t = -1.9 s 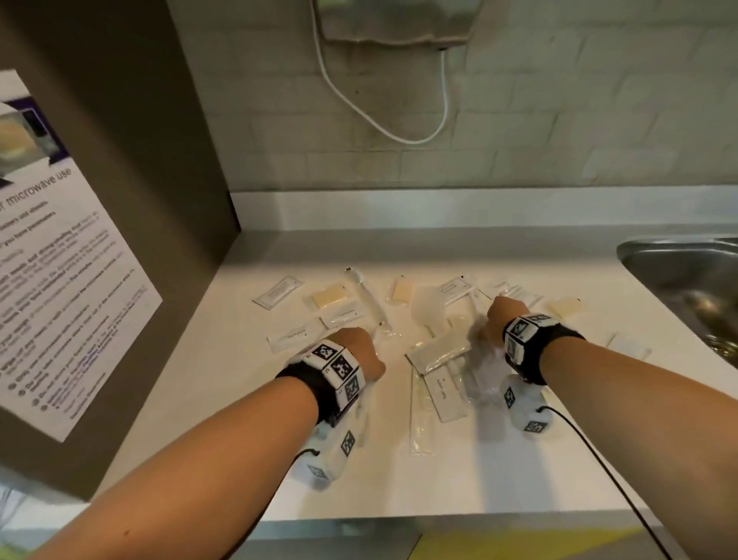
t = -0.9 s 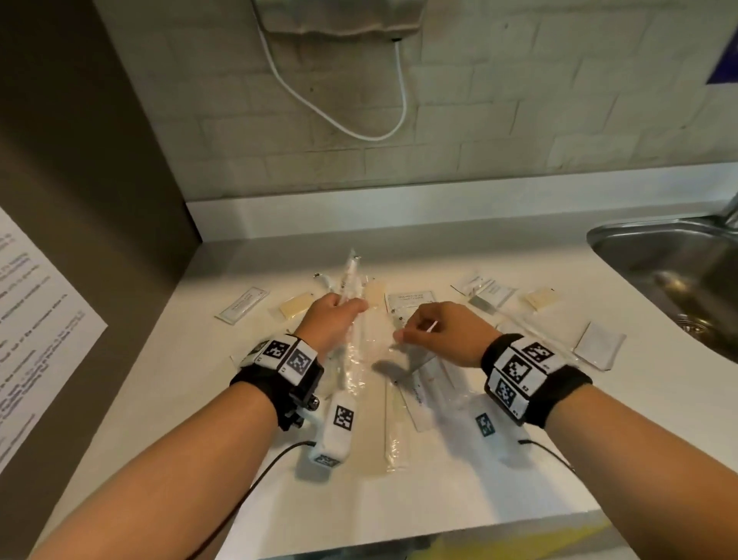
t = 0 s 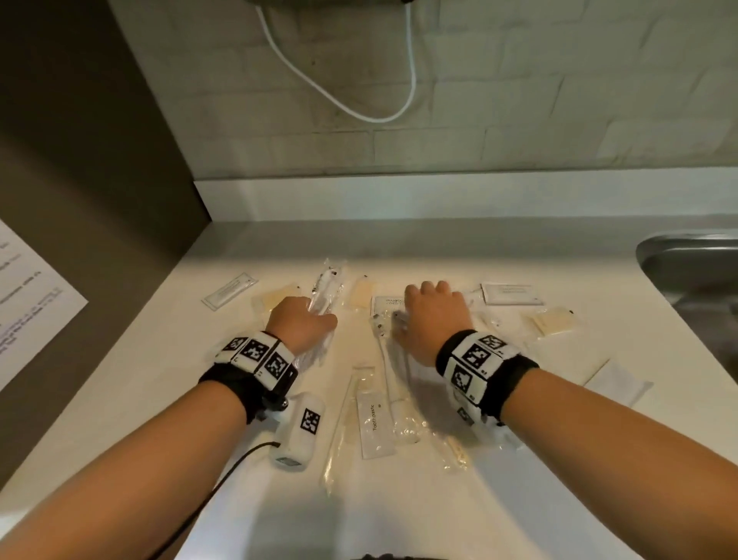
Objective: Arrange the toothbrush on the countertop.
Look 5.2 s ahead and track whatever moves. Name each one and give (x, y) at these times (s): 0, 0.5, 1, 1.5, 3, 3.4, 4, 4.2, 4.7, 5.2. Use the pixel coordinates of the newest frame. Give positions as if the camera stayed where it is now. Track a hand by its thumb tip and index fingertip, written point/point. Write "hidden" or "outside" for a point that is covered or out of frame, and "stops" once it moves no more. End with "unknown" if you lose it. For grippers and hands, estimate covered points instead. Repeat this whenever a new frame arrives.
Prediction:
bunch of wrapped white toothbrushes: (318, 306) (331, 344) (388, 337) (394, 319) (132, 285) (150, 295) (209, 315) (228, 321) (210, 304) (190, 307)
wrapped white toothbrush: (386, 358) (376, 306) hidden hidden hidden hidden hidden hidden hidden hidden
stack of white shampoo sachets: (228, 291) (228, 291) (228, 291) (228, 291) hidden (242, 331) (269, 369) stops
wrapped yellow soap bar: (278, 297) (278, 297) (278, 297) (278, 297) (280, 388) (261, 403) (305, 461) stops
comb in clear wrapper: hidden hidden (232, 387) (232, 387) hidden (231, 413) (279, 454) stops
left hand: (333, 322)/(324, 332) (362, 326)/(363, 326) (410, 336)/(404, 319) (413, 323)/(415, 312) (163, 292)/(159, 280) (177, 307)/(182, 292) (235, 327)/(241, 320) (256, 328)/(258, 325) (242, 307)/(244, 308) (222, 305)/(220, 318)
right hand: (392, 318)/(408, 303) (382, 306)/(390, 309) (502, 340)/(505, 326) (508, 349)/(514, 351) (205, 323)/(228, 292) (247, 368)/(249, 330) (243, 336)/(261, 316) (250, 332)/(264, 307) (235, 283)/(256, 263) (254, 296)/(261, 267)

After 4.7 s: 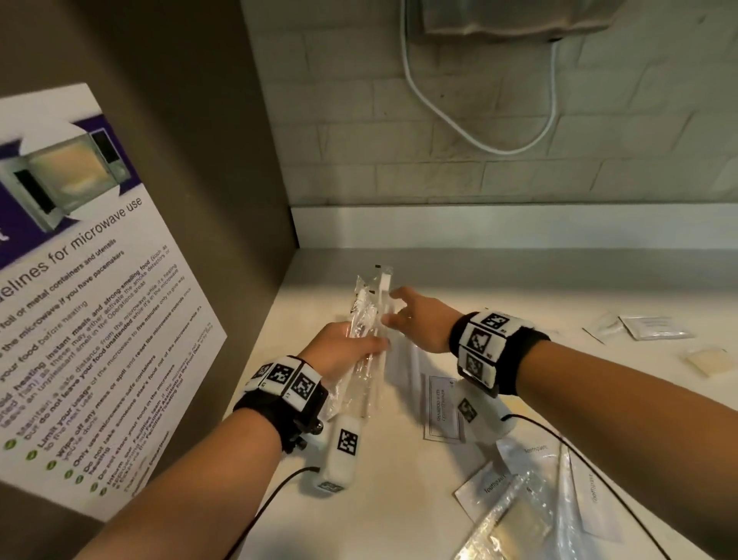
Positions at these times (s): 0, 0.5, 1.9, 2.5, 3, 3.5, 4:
bunch of wrapped white toothbrushes: (363, 341) (331, 343) (324, 331) (319, 343) (324, 346) (314, 342) (313, 342)
left hand: (389, 344)/(384, 343) (358, 340)/(348, 353) (314, 294)/(353, 306) (314, 332)/(305, 318) (317, 357)/(316, 343) (294, 350)/(294, 337) (292, 349)/(294, 346)
right hand: (382, 318)/(390, 295) (388, 330)/(388, 298) (331, 313)/(335, 306) (322, 326)/(330, 330) (333, 377)/(334, 347) (321, 377)/(319, 342) (319, 375)/(317, 342)

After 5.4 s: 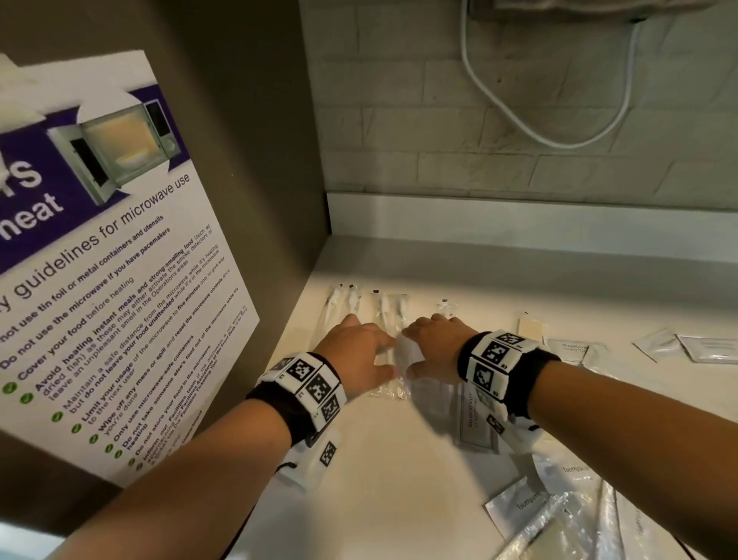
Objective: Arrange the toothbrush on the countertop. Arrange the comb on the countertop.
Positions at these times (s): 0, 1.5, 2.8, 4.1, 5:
stack of white shampoo sachets: (474, 421) (474, 421) (474, 421) (493, 421) (558, 316)
left hand: (396, 365)/(396, 336) (385, 362)/(380, 329) (402, 380)/(402, 343) (501, 448)/(474, 420) (553, 319)/(547, 308)
right hand: (404, 368)/(402, 330) (398, 357)/(405, 325) (413, 377)/(421, 329) (629, 481)/(616, 475) (571, 361)/(563, 331)

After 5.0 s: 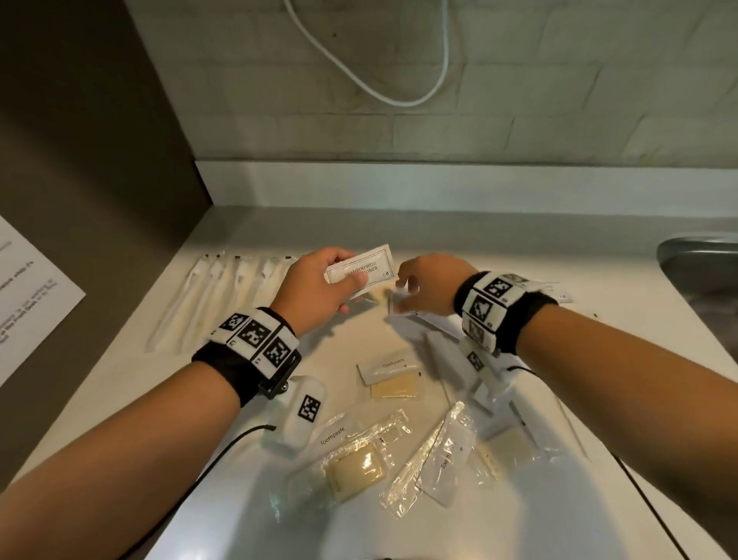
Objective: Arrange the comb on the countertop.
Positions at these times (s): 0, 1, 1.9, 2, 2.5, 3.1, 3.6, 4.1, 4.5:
stack of white shampoo sachets: (362, 269) (350, 281) (441, 284) (440, 286) (419, 282) (380, 297) (402, 300) (401, 312) (380, 329)
white shampoo sachet: (551, 292) (551, 292) (509, 277) (510, 288) (470, 296) (453, 297) (436, 292) (431, 303) (442, 326)
left hand: (363, 272)/(361, 263) (343, 275)/(347, 258) (428, 273)/(435, 247) (423, 274)/(436, 255) (400, 276)/(413, 269) (367, 291)/(367, 266) (388, 298)/(399, 277) (381, 282)/(399, 293) (375, 324)/(389, 307)
right hand: (392, 311)/(396, 285) (409, 318)/(403, 297) (512, 300)/(505, 271) (522, 298)/(513, 281) (485, 299)/(486, 293) (451, 326)/(456, 312) (436, 300)/(422, 289) (419, 322)/(416, 307) (432, 315)/(433, 317)

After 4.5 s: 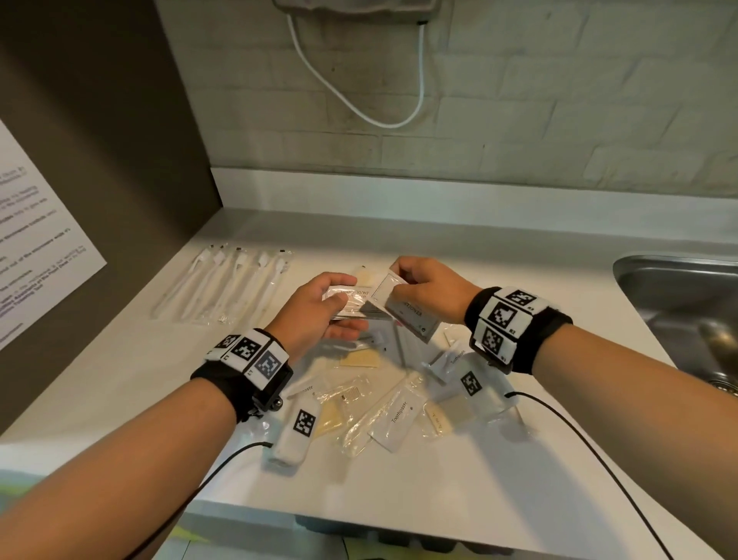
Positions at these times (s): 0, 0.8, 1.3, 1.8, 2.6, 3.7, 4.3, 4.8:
stack of white shampoo sachets: (348, 301) (374, 323) (443, 326) (434, 328) (384, 323) (265, 252) (304, 268) (329, 270)
left hand: (344, 297)/(357, 283) (362, 311)/(374, 290) (421, 312)/(438, 304) (413, 313)/(430, 308) (378, 311)/(384, 303) (255, 252)/(257, 240) (295, 267)/(297, 257) (326, 270)/(328, 261)
right hand: (390, 289)/(389, 288) (386, 321)/(392, 306) (550, 381)/(554, 371) (534, 391)/(532, 388) (398, 313)/(409, 315) (323, 326)/(333, 294) (318, 313)/(334, 290) (342, 287)/(347, 267)

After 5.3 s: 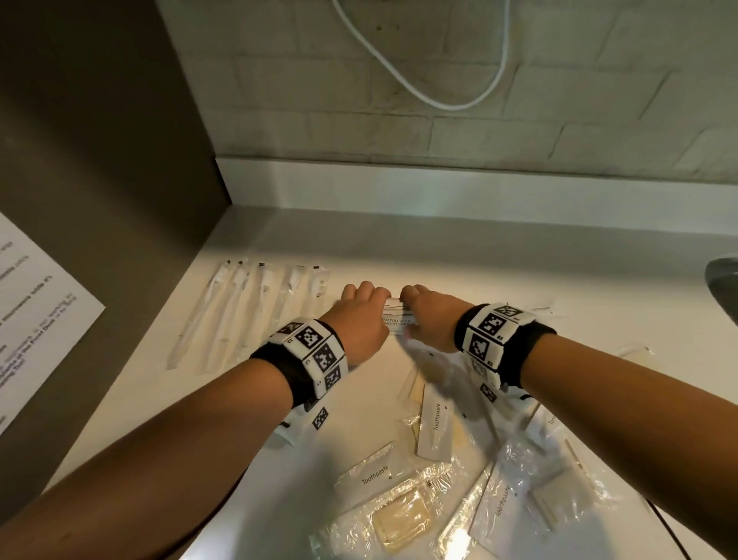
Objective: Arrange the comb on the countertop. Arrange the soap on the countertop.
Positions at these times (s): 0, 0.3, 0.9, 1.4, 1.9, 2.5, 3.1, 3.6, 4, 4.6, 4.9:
stack of white shampoo sachets: (395, 315) (395, 315) (383, 299) (381, 286) (381, 285) (380, 282) (379, 283) (379, 288) (380, 289) (376, 295) (376, 295)
left hand: (378, 320)/(388, 296) (381, 327)/(388, 303) (369, 298)/(368, 279) (369, 275)/(373, 265) (366, 303)/(372, 285) (359, 303)/(362, 283) (357, 303)/(364, 283) (356, 307)/(366, 287) (359, 310)/(371, 274) (427, 363)/(435, 336) (428, 384)/(427, 356)
right hand: (404, 327)/(402, 307) (406, 329)/(403, 309) (399, 298)/(402, 292) (399, 284)/(393, 274) (388, 304)/(392, 275) (388, 306)/(392, 280) (391, 304)/(394, 283) (394, 311)/(396, 290) (395, 312)/(395, 286) (432, 437)/(437, 394) (461, 425)/(461, 382)

